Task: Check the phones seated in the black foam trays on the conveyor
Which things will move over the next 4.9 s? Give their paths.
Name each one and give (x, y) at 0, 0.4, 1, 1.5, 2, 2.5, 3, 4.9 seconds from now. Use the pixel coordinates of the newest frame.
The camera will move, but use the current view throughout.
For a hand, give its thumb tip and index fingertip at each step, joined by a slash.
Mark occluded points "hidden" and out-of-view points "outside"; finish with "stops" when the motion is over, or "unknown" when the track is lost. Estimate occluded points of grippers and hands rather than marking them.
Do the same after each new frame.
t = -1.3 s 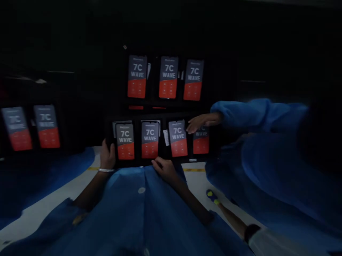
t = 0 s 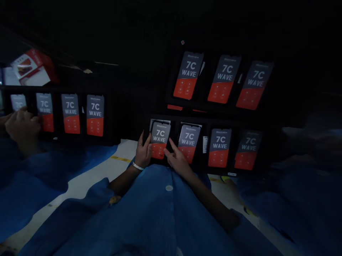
black foam tray of phones: (204, 146) (204, 146) (204, 146) (204, 146) (204, 146) (203, 146) (196, 148) (250, 76)
phone with 7C WAVE film: (159, 140) (160, 140) (161, 140) (161, 141) (161, 141) (190, 68) stops
left hand: (150, 145)/(150, 133) (150, 144)/(151, 133) (147, 143)/(145, 131) (147, 144)/(145, 131) (147, 144)/(145, 132) (146, 145)/(145, 132) (145, 147)/(142, 135) (178, 71)/(173, 63)
right hand: (165, 149)/(170, 138) (165, 150)/(172, 138) (162, 148)/(164, 135) (170, 157)/(167, 150) (171, 153)/(168, 145) unknown

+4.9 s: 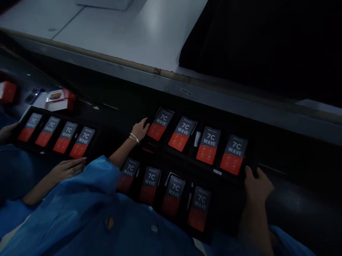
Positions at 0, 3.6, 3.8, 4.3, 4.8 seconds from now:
black foam tray of phones: (194, 140) (194, 148) stops
phone with 7C WAVE film: (150, 186) (145, 186) (146, 184) (186, 136) (186, 136)
left hand: (148, 125)/(147, 119) (141, 193)/(140, 174) (141, 191)/(140, 172) (116, 167)/(117, 158) (116, 171)/(115, 161)
right hand: (246, 168)/(251, 167) (146, 189)/(153, 179) (145, 188)/(152, 179) (124, 179)/(134, 170) (125, 181)/(132, 173)

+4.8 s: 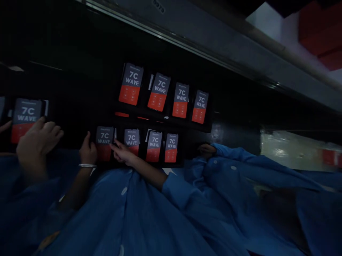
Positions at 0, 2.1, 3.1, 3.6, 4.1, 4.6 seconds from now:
black foam tray of phones: (143, 146) (177, 91) stops
phone with 7C WAVE film: (105, 144) (132, 75) stops
left hand: (93, 142)/(88, 132) (117, 77)/(111, 73) (163, 155)/(164, 151) (171, 157)/(170, 145) (172, 152)/(169, 144) (169, 154)/(167, 145)
right hand: (109, 144)/(113, 138) (216, 113)/(218, 111) (184, 152)/(180, 148) (179, 153)/(180, 151) (178, 149)/(174, 146) (178, 150)/(175, 146)

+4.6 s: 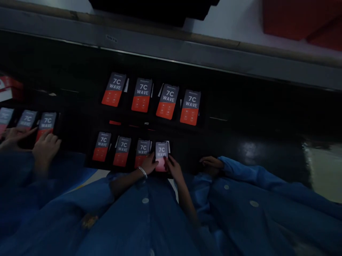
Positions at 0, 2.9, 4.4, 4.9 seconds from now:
black foam tray of phones: (132, 153) (132, 153) (136, 152) (132, 167)
phone with 7C WAVE film: (161, 156) (198, 98) stops
left hand: (157, 162)/(157, 153) (104, 146)/(103, 136) unknown
right hand: (166, 157)/(166, 154) (111, 150)/(120, 145) (166, 155)/(175, 153) unknown

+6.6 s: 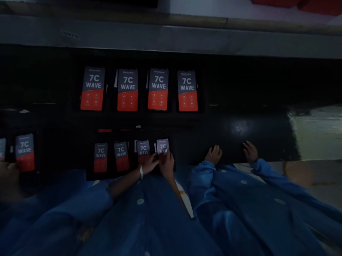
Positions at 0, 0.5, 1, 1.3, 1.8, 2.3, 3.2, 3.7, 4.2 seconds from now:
left hand: (158, 160)/(160, 153) (155, 160)/(156, 153) (155, 161)/(156, 153) (138, 157)/(139, 150) (148, 149)/(151, 143) (143, 145)/(148, 138) (141, 146)/(145, 135) stops
right hand: (165, 154)/(167, 150) (227, 147)/(224, 143) (169, 153)/(169, 150) (156, 159)/(155, 151) (150, 162)/(151, 156) (143, 166)/(150, 156) (144, 154)/(149, 150) stops

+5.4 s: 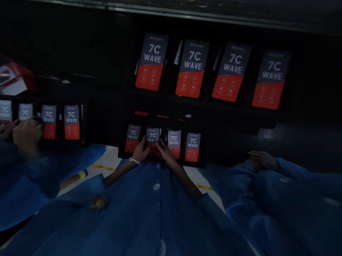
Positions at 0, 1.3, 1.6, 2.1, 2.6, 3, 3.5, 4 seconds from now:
left hand: (148, 148)/(147, 136) (129, 144)/(128, 132) (129, 145)/(128, 132) (128, 143)/(126, 132) (127, 143)/(125, 131) (127, 144)/(125, 132) (126, 144)/(124, 132) (123, 140)/(123, 131)
right hand: (157, 142)/(159, 138) (134, 138)/(137, 135) (133, 139)/(137, 134) (135, 138)/(137, 134) (137, 137)/(136, 136) (136, 138)/(137, 135) (137, 139)/(140, 135) (137, 137)/(140, 134)

